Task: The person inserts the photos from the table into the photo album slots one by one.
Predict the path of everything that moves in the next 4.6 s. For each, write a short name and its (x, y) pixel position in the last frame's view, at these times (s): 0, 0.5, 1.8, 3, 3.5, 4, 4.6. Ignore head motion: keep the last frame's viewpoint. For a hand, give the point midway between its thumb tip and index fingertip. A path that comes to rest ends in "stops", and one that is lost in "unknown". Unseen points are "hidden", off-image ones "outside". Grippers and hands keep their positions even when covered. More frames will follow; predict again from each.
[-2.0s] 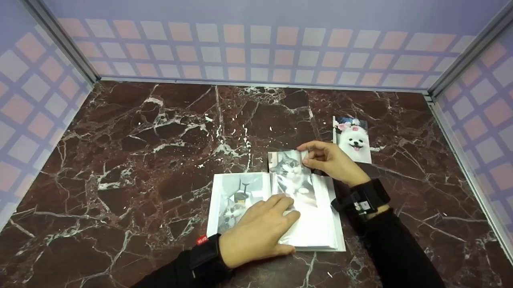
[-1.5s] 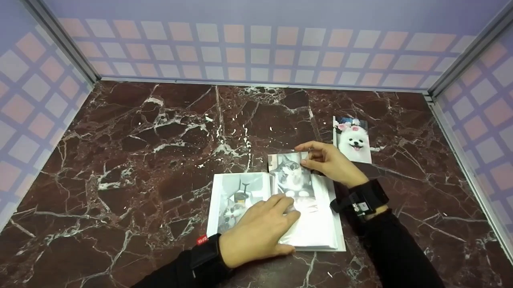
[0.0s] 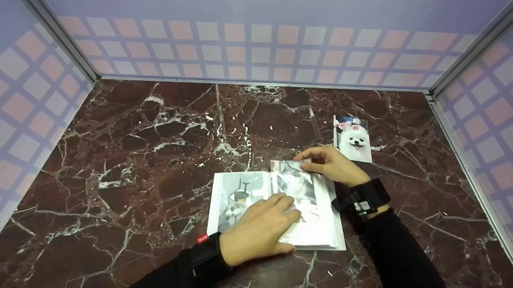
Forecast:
gray and white cat photo: (294, 192) (295, 195) (294, 200) (294, 207) stops
right hand: (295, 161) (294, 163) (295, 166) (294, 172) (295, 169) (298, 163) (303, 159)

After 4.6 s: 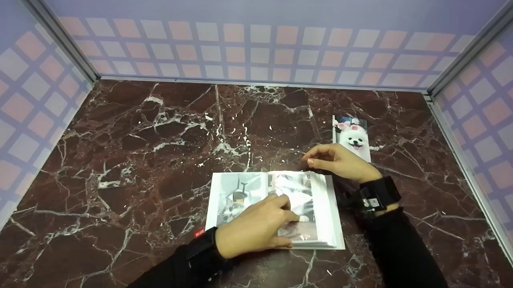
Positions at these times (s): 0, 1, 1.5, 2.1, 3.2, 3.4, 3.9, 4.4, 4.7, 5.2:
gray and white cat photo: (293, 206) (296, 202) (301, 200) (303, 196) hidden hidden hidden hidden hidden hidden
left hand: (292, 231) (298, 223) (304, 222) (310, 217) (265, 209) (247, 214) (225, 219) (227, 222) (260, 220) (277, 225)
right hand: (302, 159) (316, 147) (351, 136) (359, 137) (361, 143) stops

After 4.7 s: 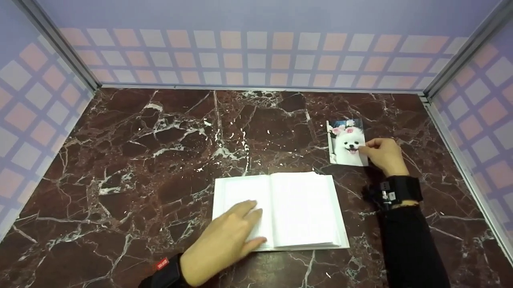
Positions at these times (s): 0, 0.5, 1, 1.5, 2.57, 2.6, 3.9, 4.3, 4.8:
white photo album: (277, 211) (277, 211) (286, 209) (293, 208) stops
white fluffy dog photo: (347, 143) (347, 142) (347, 139) (347, 139) (311, 125) (307, 125) (266, 138) (263, 140) (265, 145)
left hand: (258, 224) (275, 228) (284, 226) (290, 222) (267, 201) stops
right hand: (357, 147) (357, 146) (357, 145) (357, 144) (321, 137) (318, 137) (273, 155) (270, 156) (276, 159)

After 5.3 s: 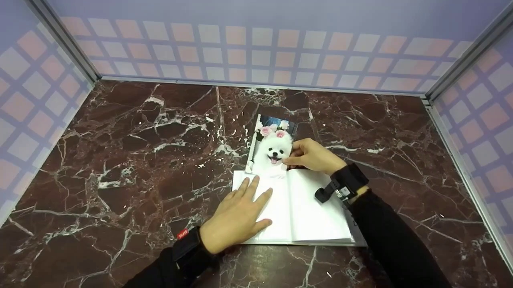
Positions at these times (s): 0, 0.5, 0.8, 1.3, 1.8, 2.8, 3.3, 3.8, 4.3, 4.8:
white fluffy dog photo: (271, 148) (267, 153) (266, 155) (266, 162) (265, 166) (264, 171) (264, 174) (264, 175) (264, 177) (265, 182)
left hand: (269, 201) (269, 201) (269, 202) (268, 201) (267, 201) (269, 209) (268, 220) stops
right hand: (283, 159) (280, 159) (279, 150) (277, 158) (275, 141) (272, 148) (273, 150) (272, 151) (272, 153) (274, 155)

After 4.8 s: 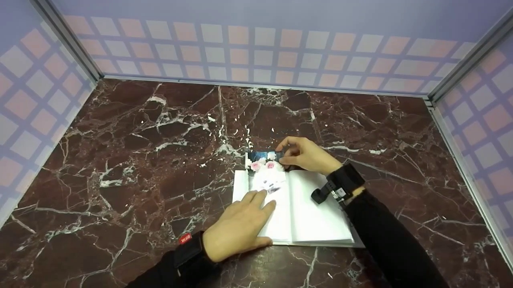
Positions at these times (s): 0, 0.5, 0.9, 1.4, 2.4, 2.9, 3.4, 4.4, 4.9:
white fluffy dog photo: (266, 182) (265, 184) (265, 187) (265, 189) (265, 194) (265, 195) (264, 197) (265, 200) (264, 201)
right hand: (275, 155) (275, 156) (275, 159) (275, 160) (275, 163) (275, 164) (275, 165) stops

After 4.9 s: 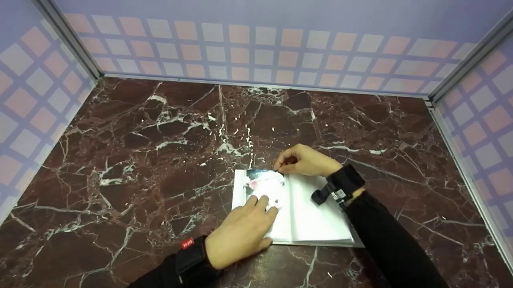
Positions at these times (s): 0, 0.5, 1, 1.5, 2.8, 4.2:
white photo album: (293, 208) (293, 208) (293, 208) (287, 206) (276, 203) (276, 201)
white fluffy dog photo: (265, 201) (264, 203) (264, 204) (257, 201) (245, 198) (245, 195)
left hand: (268, 224) (268, 225) (270, 221) (262, 219) (225, 168) (227, 177)
right hand: (275, 168) (273, 171) (279, 167) (303, 172) (308, 203) (309, 202)

